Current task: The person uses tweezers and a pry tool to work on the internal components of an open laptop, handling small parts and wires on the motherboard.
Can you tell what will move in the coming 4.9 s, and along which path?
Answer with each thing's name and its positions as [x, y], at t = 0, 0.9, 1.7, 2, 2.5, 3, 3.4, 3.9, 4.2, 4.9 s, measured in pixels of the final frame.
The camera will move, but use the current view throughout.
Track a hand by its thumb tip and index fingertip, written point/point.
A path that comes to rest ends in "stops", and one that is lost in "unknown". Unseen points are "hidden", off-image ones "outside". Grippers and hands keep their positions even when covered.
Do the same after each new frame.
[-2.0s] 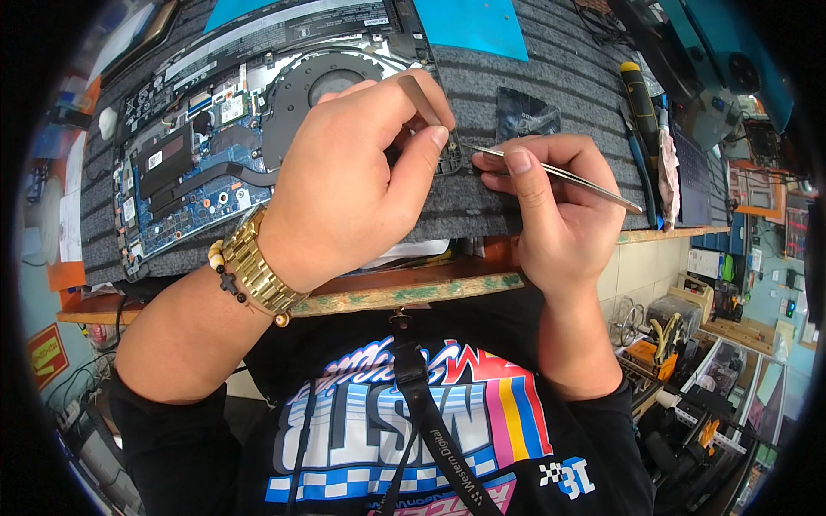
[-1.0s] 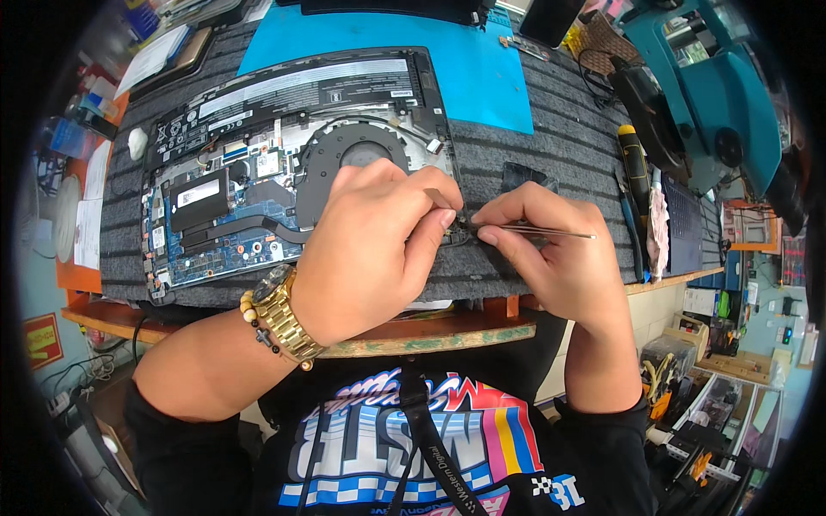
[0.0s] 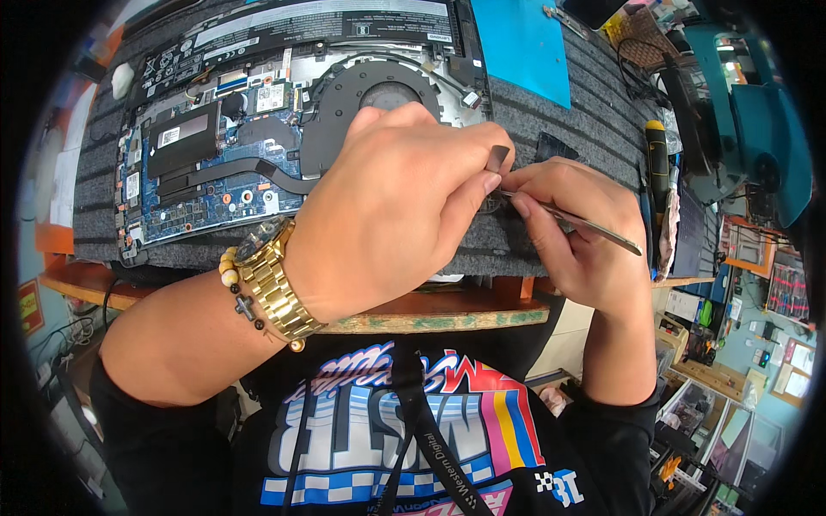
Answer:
metal tweezers: [570, 219] [582, 204] [584, 186] [582, 191] [579, 196] [577, 191] [577, 204] [625, 230] [635, 239] [597, 239]
flat metal pry tool: [496, 163] [493, 151] [486, 144] [486, 144] [484, 141] [483, 137] [486, 139] [479, 140] [473, 137] [458, 126]
left hand: [478, 179]/[487, 174] [483, 174]/[479, 172] [479, 170]/[478, 161] [480, 169]/[479, 160] [478, 164]/[478, 157] [479, 162]/[482, 154] [479, 164]/[483, 155] [470, 163]/[476, 156] stops
right hand: [518, 205]/[525, 199] [530, 192]/[525, 191] [524, 176]/[529, 189] [522, 178]/[525, 191] [521, 181]/[524, 191] [521, 175]/[524, 189] [522, 181]/[522, 189] [608, 210]/[597, 202] [619, 222]/[628, 210] [577, 217]/[581, 207]

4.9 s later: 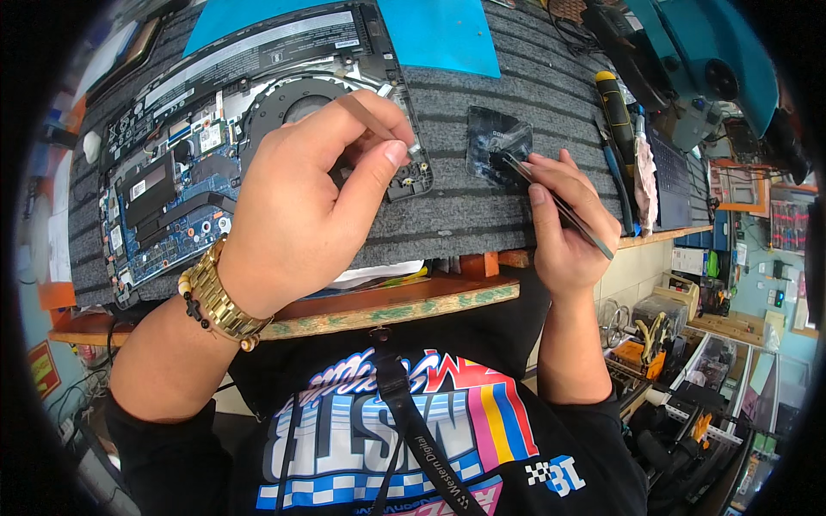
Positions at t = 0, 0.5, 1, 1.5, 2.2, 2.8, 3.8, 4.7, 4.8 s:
metal tweezers: [558, 203] [562, 202] [582, 190] [552, 212] [510, 211] [509, 214] [500, 219] [504, 212] [504, 211]
flat metal pry tool: [373, 121] [373, 120] [373, 121] [379, 117] [387, 114] stops
right hand: [532, 185]/[532, 173] [536, 185]/[535, 175] [563, 183]/[563, 157] [514, 195]/[519, 178] [465, 188]/[469, 174] stops

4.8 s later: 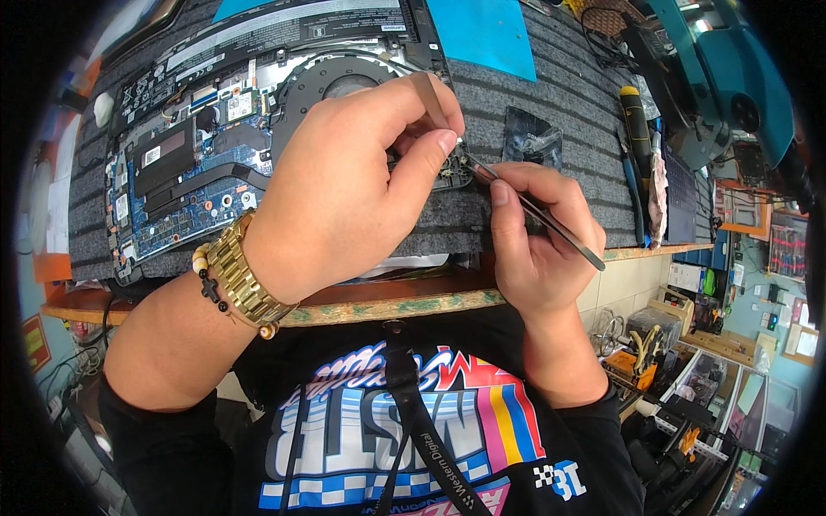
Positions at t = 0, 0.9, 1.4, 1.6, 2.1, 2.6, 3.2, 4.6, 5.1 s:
metal tweezers: [536, 212] [537, 206] [539, 205] [539, 205] [540, 201] [539, 199] [545, 200] [580, 210] [591, 202]
flat metal pry tool: [434, 104] [434, 104] [436, 114] [434, 115] [441, 138] [440, 135] [438, 127] [426, 117] [427, 116]
left hand: [439, 143]/[446, 128] [437, 143]/[444, 128] [441, 149]/[446, 135] [440, 151]/[446, 136] [444, 156]/[455, 145] [442, 156]/[453, 142] [435, 153]/[442, 141] [438, 149]/[439, 140] [436, 149]/[435, 139]
right hand: [494, 183]/[501, 176] [494, 180]/[501, 173] [495, 178]/[501, 171] [494, 179]/[501, 170] [491, 179]/[504, 172] [490, 174]/[502, 171] [493, 175]/[505, 171] [560, 194]/[563, 184] [572, 192]/[576, 179]

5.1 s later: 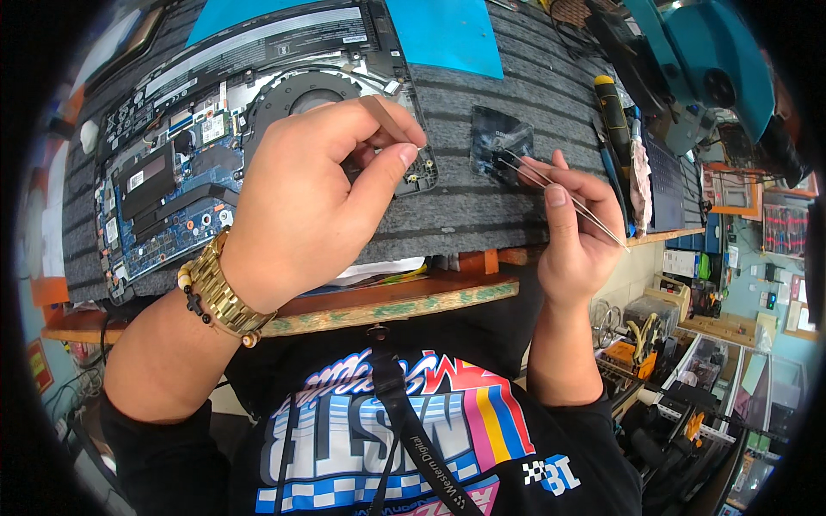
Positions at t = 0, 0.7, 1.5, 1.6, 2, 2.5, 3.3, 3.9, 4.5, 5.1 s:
metal tweezers: [565, 195] [519, 221] [501, 221] [501, 222] [494, 222] [493, 223] [493, 229] [502, 219] [510, 211] [525, 176]
right hand: [545, 186]/[549, 173] [482, 192]/[489, 182] [463, 192]/[472, 183] [463, 191]/[471, 183] [459, 191]/[469, 186] stops

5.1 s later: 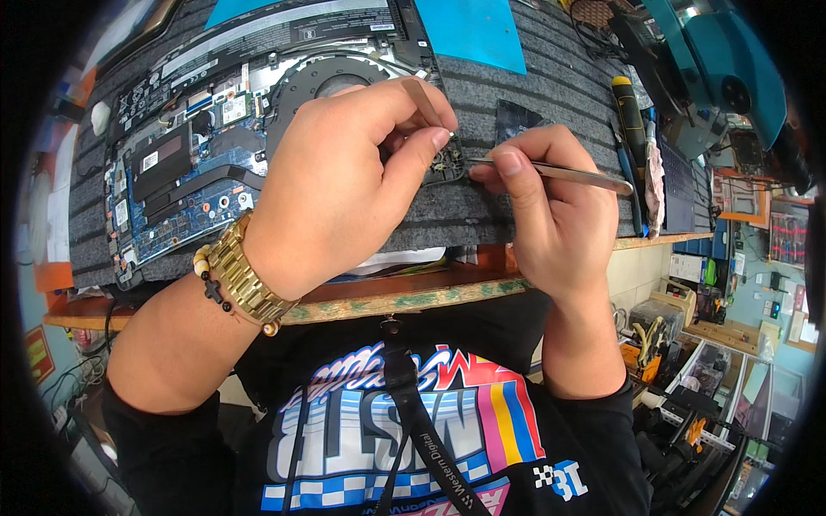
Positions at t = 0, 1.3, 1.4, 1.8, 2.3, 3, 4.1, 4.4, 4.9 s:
metal tweezers: [551, 170] [524, 140] [527, 138] [520, 129] [521, 124] [527, 130] [521, 123] [503, 101] [517, 128]
flat metal pry tool: [426, 106] outside outside outside hidden hidden hidden hidden hidden
left hand: [428, 141]/[433, 125] outside outside outside outside outside outside outside outside
right hand: [493, 151]/[497, 159] [474, 146]/[484, 155] [480, 147]/[488, 154] [471, 140]/[482, 151] [472, 134]/[482, 146] [475, 144]/[482, 153] [471, 140]/[482, 156] [460, 129]/[474, 136] [467, 144]/[477, 153]

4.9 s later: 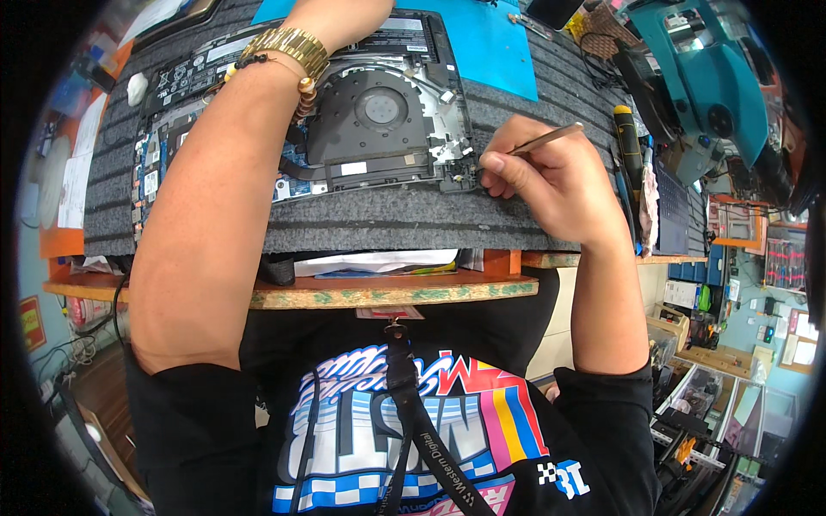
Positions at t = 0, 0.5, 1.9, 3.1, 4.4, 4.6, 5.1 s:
metal tweezers: [528, 147] [511, 138] [541, 148] [530, 162] [541, 168] stops

